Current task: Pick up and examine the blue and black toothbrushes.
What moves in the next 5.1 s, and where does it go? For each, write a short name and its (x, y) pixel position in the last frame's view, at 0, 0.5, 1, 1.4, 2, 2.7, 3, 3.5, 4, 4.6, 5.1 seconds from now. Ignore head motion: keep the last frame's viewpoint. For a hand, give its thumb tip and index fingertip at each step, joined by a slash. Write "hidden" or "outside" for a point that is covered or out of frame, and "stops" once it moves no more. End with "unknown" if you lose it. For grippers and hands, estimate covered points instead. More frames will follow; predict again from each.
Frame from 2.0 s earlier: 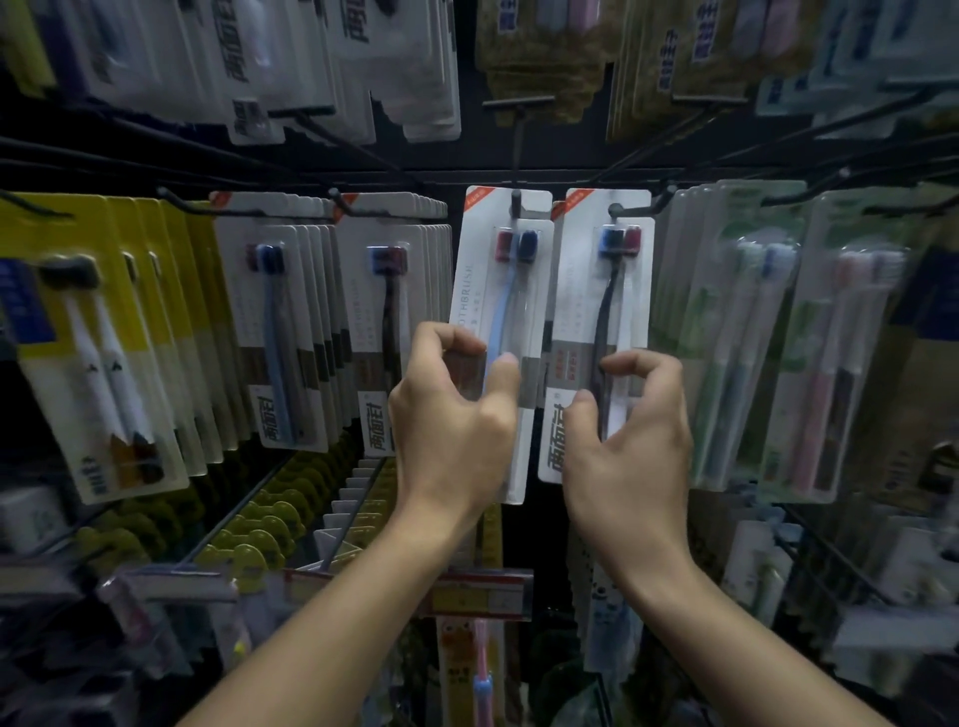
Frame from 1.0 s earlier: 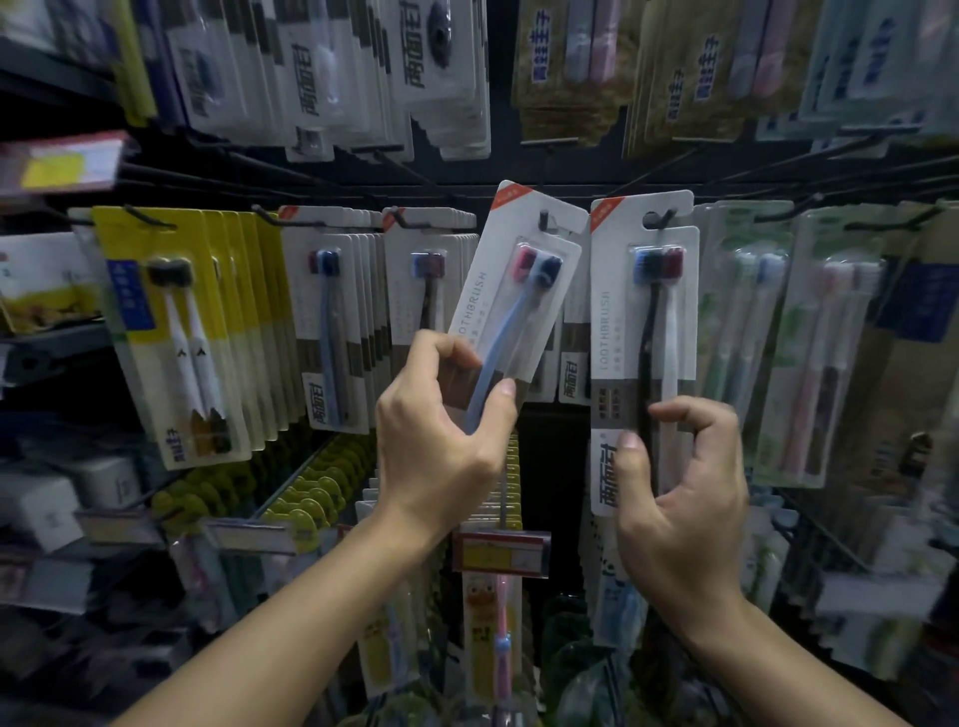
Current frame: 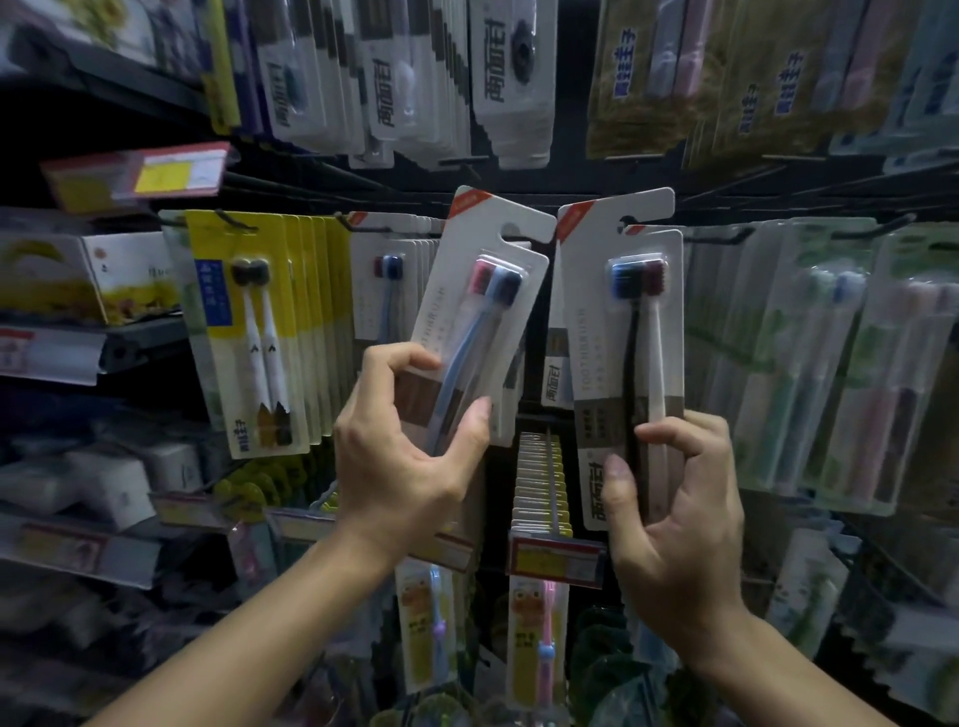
blue toothbrush pack: (462, 348) (350, 348) (330, 343) (334, 340) (351, 344) (371, 329) (376, 325) (379, 322) (378, 325) (377, 330) (382, 323)
black toothbrush pack: (626, 363) (525, 358) (494, 352) (491, 348) (488, 353) (473, 336) (472, 333) (477, 329) (481, 330) stops
left hand: (485, 400)/(434, 363) (372, 372)/(334, 341) (352, 360)/(316, 326) (357, 359)/(321, 325) (375, 364)/(339, 333) (390, 352)/(356, 327) (397, 346)/(362, 324) (399, 349)/(365, 323) (398, 364)/(361, 328) (401, 374)/(356, 332) (419, 383)/(400, 352)
right hand: (620, 459)/(647, 428) (537, 442)/(572, 370) (510, 432)/(543, 363) (506, 427)/(541, 362) (502, 409)/(527, 366) (486, 380)/(499, 370) (483, 369)/(498, 362) (489, 369)/(502, 372) (497, 368)/(512, 373) (499, 375)/(512, 381) (528, 373)/(536, 391)

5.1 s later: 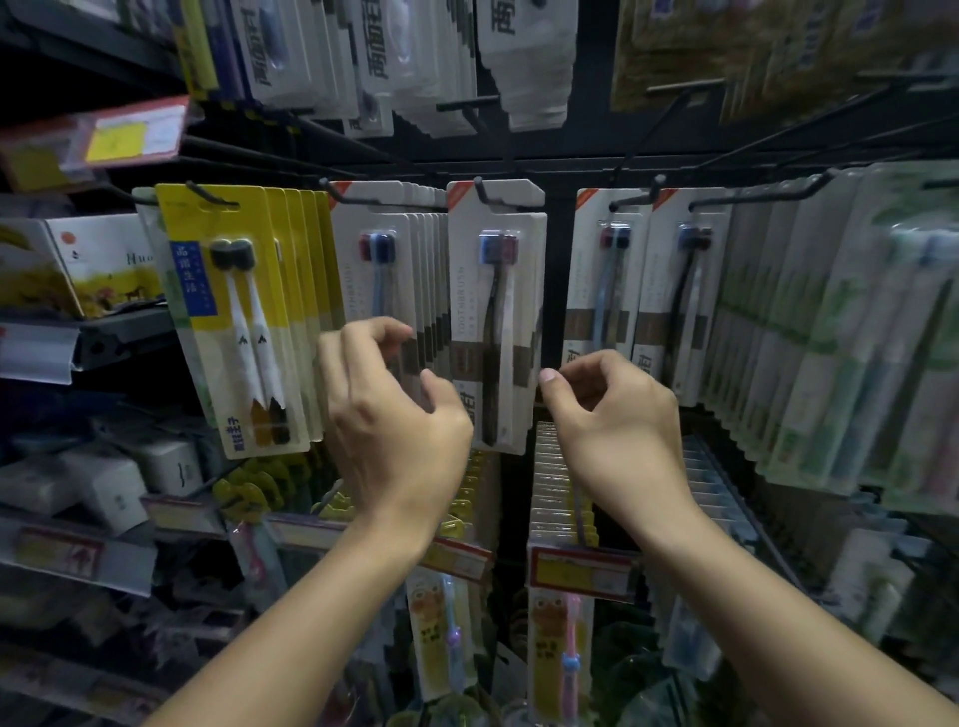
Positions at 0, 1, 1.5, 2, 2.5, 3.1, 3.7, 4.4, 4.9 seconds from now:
black toothbrush pack: (680, 297) (680, 297) (680, 297) (678, 294) (681, 297) (683, 304) (690, 304) (689, 305) (694, 311)
left hand: (425, 374)/(402, 340) (646, 370)/(621, 327) (628, 370)/(607, 337) (625, 363)/(607, 334) (620, 355)/(624, 324) (628, 350)/(615, 321) (627, 337)/(605, 318) stops
right hand: (548, 360)/(558, 380) (664, 353)/(696, 332) (651, 341)/(667, 334) (655, 353)/(661, 345) (664, 359)/(679, 342) (673, 346)/(694, 325) (688, 343)/(700, 323) (696, 343)/(703, 332) (693, 349)/(724, 326)

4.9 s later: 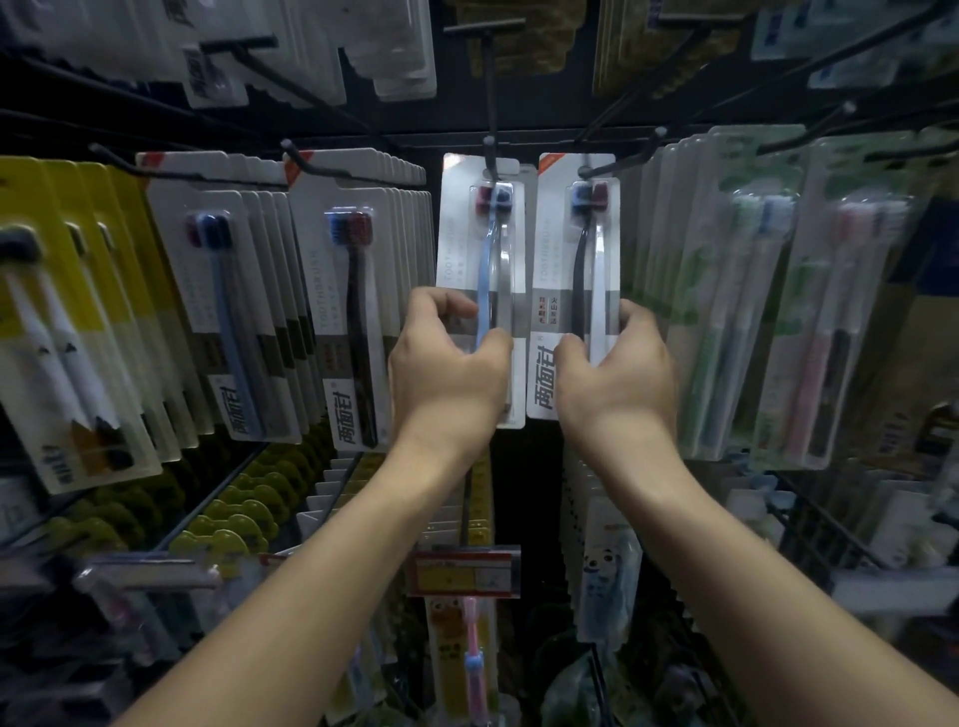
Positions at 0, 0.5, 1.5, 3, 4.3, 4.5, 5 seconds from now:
blue toothbrush pack: (482, 291) (483, 303) (453, 336) (265, 343) (96, 328) (116, 333) (112, 338)
black toothbrush pack: (574, 288) (592, 301) (640, 333) (570, 353) (371, 339) (367, 325) (371, 338)
left hand: (495, 320)/(474, 302) (493, 339)/(470, 322) (439, 392)/(421, 386) (281, 422)/(232, 404) (152, 379)/(88, 354) (160, 391)/(97, 364) (159, 398)/(104, 375)
right hand: (569, 327)/(602, 301) (594, 351)/(621, 309) (674, 385)/(691, 357) (600, 424)/(623, 403) (368, 410)/(419, 358) (362, 407)/(414, 356) (370, 408)/(411, 360)

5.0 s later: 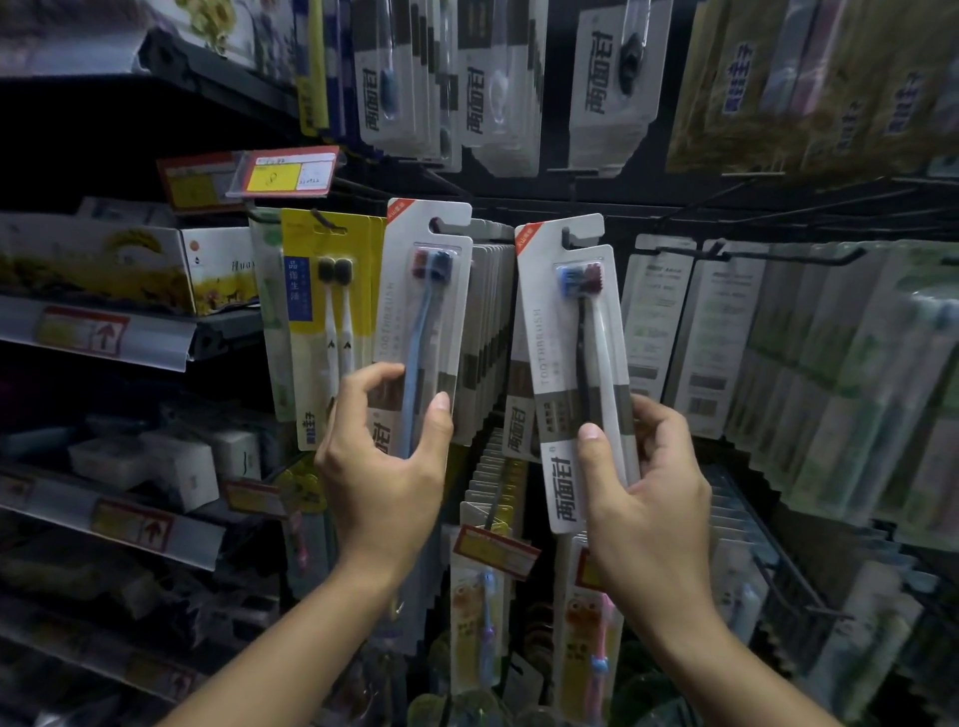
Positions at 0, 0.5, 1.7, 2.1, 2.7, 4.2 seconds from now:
blue toothbrush pack: (420, 348) (415, 346) (439, 335) (440, 330) stops
black toothbrush pack: (581, 372) (571, 373) (551, 349) (547, 347) (550, 342) (553, 340)
left hand: (438, 394)/(403, 372) (434, 383)/(400, 362) (456, 377)/(426, 355) (457, 374)/(428, 351) (464, 376)/(432, 357) (473, 386)/(440, 356)
right hand: (590, 426)/(615, 393) (578, 424)/(603, 396) (570, 400)/(559, 412) (576, 393)/(560, 408) (579, 391)/(572, 401) (603, 407)/(600, 421)

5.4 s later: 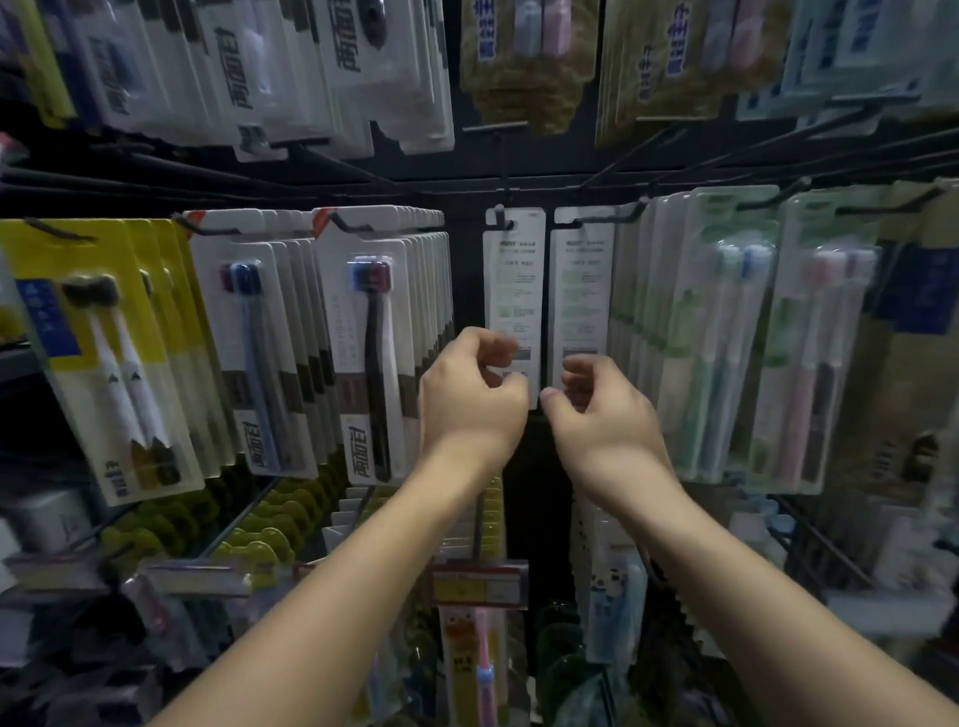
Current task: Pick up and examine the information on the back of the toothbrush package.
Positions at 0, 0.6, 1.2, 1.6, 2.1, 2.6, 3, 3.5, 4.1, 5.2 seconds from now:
white and green toothbrush pack: (514, 304) (514, 304) (514, 304) (514, 304) (522, 312) (516, 313) (509, 315) (509, 326) (503, 341) (489, 381)
white and green toothbrush pack: (581, 304) (581, 304) (581, 304) (581, 304) (577, 308) (576, 315) (577, 319) (583, 326) (592, 343) (645, 384)
left hand: (513, 367)/(518, 340) (523, 380)/(520, 355) (539, 388)/(535, 367) (532, 389)/(531, 364) (533, 386)/(535, 361) (498, 354)/(503, 342) (510, 360)/(488, 321) (514, 374)/(486, 330) (504, 395)/(482, 345) (484, 460)/(456, 391)
right hand: (547, 377)/(565, 353) (538, 384)/(568, 349) (544, 374)/(571, 348) (533, 373)/(557, 350) (544, 371)/(547, 356) (571, 380)/(589, 320) (567, 380)/(584, 327) (574, 387)/(592, 333) (585, 418)/(614, 343) (635, 485)/(680, 393)

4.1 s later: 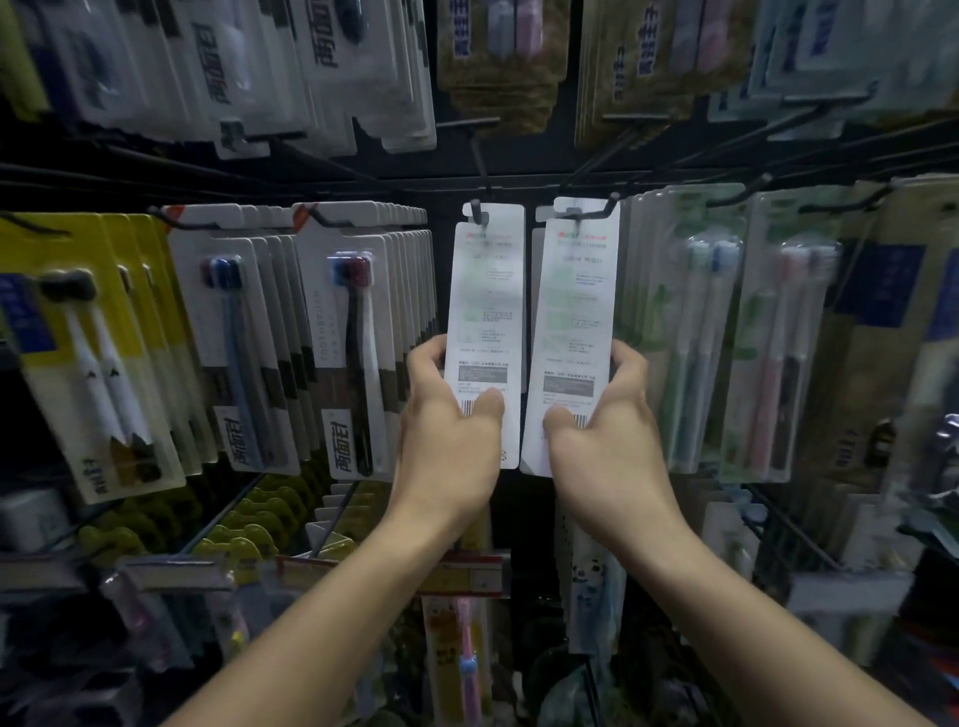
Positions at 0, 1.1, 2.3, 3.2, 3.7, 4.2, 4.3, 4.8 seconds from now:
white and green toothbrush pack: (484, 336) (467, 374) (475, 349) (651, 363) (699, 366) (706, 355) (715, 355) (723, 358)
white and green toothbrush pack: (571, 337) (622, 376) (721, 372) (868, 377) (922, 367) (863, 368) (856, 366) (837, 359)
left hand: (485, 389)/(462, 338) (462, 450)/(434, 382) (494, 481)/(484, 390) (652, 435)/(656, 433) (689, 411)/(709, 398) (702, 401)/(723, 387) (708, 400)/(730, 385) (716, 404)/(732, 393)
right hand: (563, 410)/(591, 336) (608, 472)/(649, 381) (673, 529)/(707, 413) (804, 474)/(879, 393) (847, 444)/outside (810, 435)/(904, 381) (803, 432)/(897, 380) (779, 425)/(874, 381)

